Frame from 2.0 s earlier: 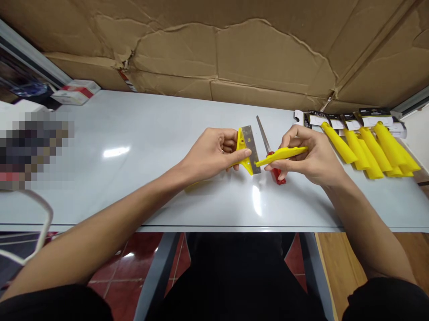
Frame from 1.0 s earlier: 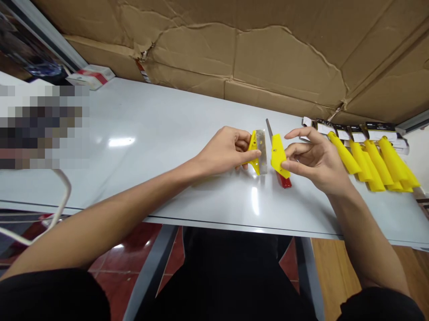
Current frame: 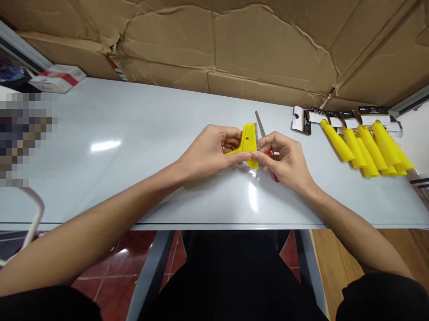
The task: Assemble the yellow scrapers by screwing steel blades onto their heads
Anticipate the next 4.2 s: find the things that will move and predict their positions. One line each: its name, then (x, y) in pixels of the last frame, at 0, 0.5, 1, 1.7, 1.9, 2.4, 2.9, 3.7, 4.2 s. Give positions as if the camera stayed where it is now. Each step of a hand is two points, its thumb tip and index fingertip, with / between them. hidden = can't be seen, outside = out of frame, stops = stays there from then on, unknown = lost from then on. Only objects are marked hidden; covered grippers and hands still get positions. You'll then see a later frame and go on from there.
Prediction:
yellow scraper with steel blade: (242, 149) (246, 148) (245, 145) (248, 159) (250, 170) (252, 171) (254, 174) (258, 174) (258, 175)
small metal screw: hidden hidden hidden (291, 163) (289, 162) (266, 155) hidden hidden hidden
left hand: (262, 157)/(256, 150) (255, 154)/(246, 160) (263, 150)/(249, 160) (243, 157)/(236, 162) (245, 166)/(234, 175) (249, 171)/(236, 180) (250, 174)/(239, 177) (255, 175)/(242, 177) (254, 176)/(244, 178)
right hand: (247, 157)/(256, 149) (252, 159)/(256, 152) (253, 157)/(252, 147) (291, 163)/(294, 160) (285, 166)/(290, 164) (270, 160)/(266, 154) (257, 167)/(260, 155) (260, 160)/(255, 152) (260, 163)/(258, 154)

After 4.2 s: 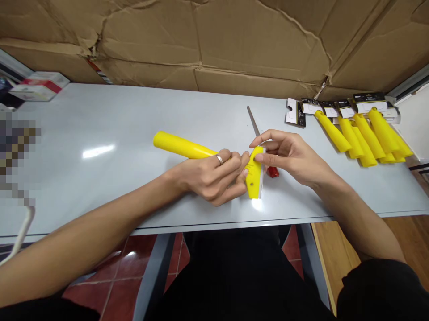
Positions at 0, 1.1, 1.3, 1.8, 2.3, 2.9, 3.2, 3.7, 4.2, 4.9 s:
yellow scraper with steel blade: (250, 172) (250, 172) (247, 165) (249, 166) (242, 151) (215, 111) (229, 132) (235, 134) (238, 135) (237, 139)
yellow plastic clamp plate: hidden hidden hidden hidden hidden (221, 104) (236, 125) (240, 128) (242, 129) (242, 133)
small metal screw: hidden hidden (251, 152) (248, 145) (244, 138) hidden hidden hidden hidden hidden
left hand: (247, 174)/(237, 176) (245, 173)/(235, 175) (242, 167)/(232, 171) (242, 167)/(234, 172) (228, 146)/(245, 145) (227, 122)/(224, 127) (246, 136)/(243, 145) (254, 145)/(242, 156) (260, 148)/(246, 157) (261, 154)/(251, 156)
right hand: (250, 160)/(250, 151) (250, 155)/(252, 143) (259, 147)/(261, 152) (252, 145)/(257, 154) (318, 113)/(318, 125) (303, 147)/(306, 147) (282, 143)/(279, 132) (246, 159)/(246, 150) (248, 159)/(259, 141) (251, 161)/(262, 143)

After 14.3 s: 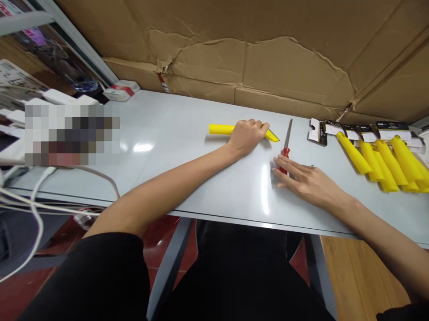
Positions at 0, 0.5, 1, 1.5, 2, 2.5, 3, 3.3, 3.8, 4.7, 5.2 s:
yellow scraper with steel blade: (268, 134) (266, 133) (268, 133) (276, 127) (278, 128) (283, 138) (283, 140) (280, 136) (285, 137) (272, 159) (278, 170)
yellow plastic clamp plate: hidden hidden hidden hidden hidden hidden hidden hidden hidden (276, 159) (281, 169)
red-handled screwdriver: (286, 150) (296, 151) stops
small metal screw: (313, 168) (313, 168) (313, 168) (313, 168) (312, 166) (290, 147) (284, 147) hidden hidden hidden hidden
left hand: (256, 128)/(261, 131) (254, 132)/(259, 130) (262, 129)/(268, 125) (265, 128)/(285, 121) (263, 127)/(282, 123) (272, 138)/(286, 131) (273, 137)/(286, 134) (271, 135)/(283, 130) (277, 136)/(283, 136) (275, 157)/(273, 155) (280, 165)/(284, 164)

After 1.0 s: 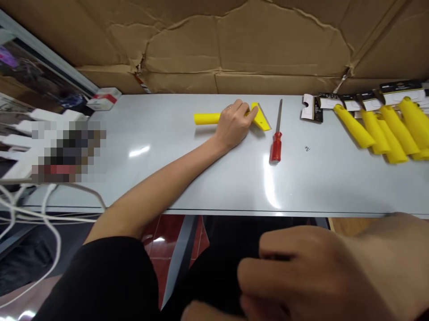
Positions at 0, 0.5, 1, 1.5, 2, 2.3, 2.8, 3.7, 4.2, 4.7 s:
yellow scraper with steel blade: (257, 117) (263, 109) (265, 110) (272, 120) (272, 122) (269, 119) (273, 118) (260, 145) (267, 155) (268, 152)
yellow plastic clamp plate: hidden hidden hidden hidden hidden hidden hidden (264, 143) (271, 154) (272, 151)
small metal screw: (307, 148) (307, 148) (306, 147) (273, 127) (269, 130) hidden hidden hidden hidden hidden
left hand: (249, 114)/(256, 108) (250, 112)/(271, 100) (248, 111)/(269, 103) (260, 122)/(275, 112) (260, 120)/(275, 116) (258, 118)/(272, 111) (263, 118)/(271, 118) (262, 142)/(261, 139) (269, 150)/(273, 148) (272, 147)/(275, 147)
right hand: outside (313, 148)/(318, 144) (306, 144)/(312, 148) (274, 124)/(275, 125) (275, 130)/(274, 132) (274, 142)/(272, 129) (298, 134)/(304, 129) (295, 130)/(295, 127) (272, 144)/(268, 143) (271, 147)/(272, 145)

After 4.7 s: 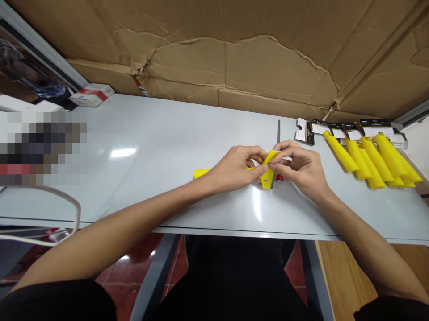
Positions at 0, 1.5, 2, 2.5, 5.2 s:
yellow scraper with steel blade: (266, 171) (267, 142) (266, 139) (266, 139) (269, 143)
red-handled screwdriver: (279, 147) hidden hidden (338, 69) hidden
left hand: (271, 167)/(272, 167) (267, 148)/(270, 154) (264, 151)/(259, 153) (260, 149)/(260, 147) (263, 151)/(265, 149)

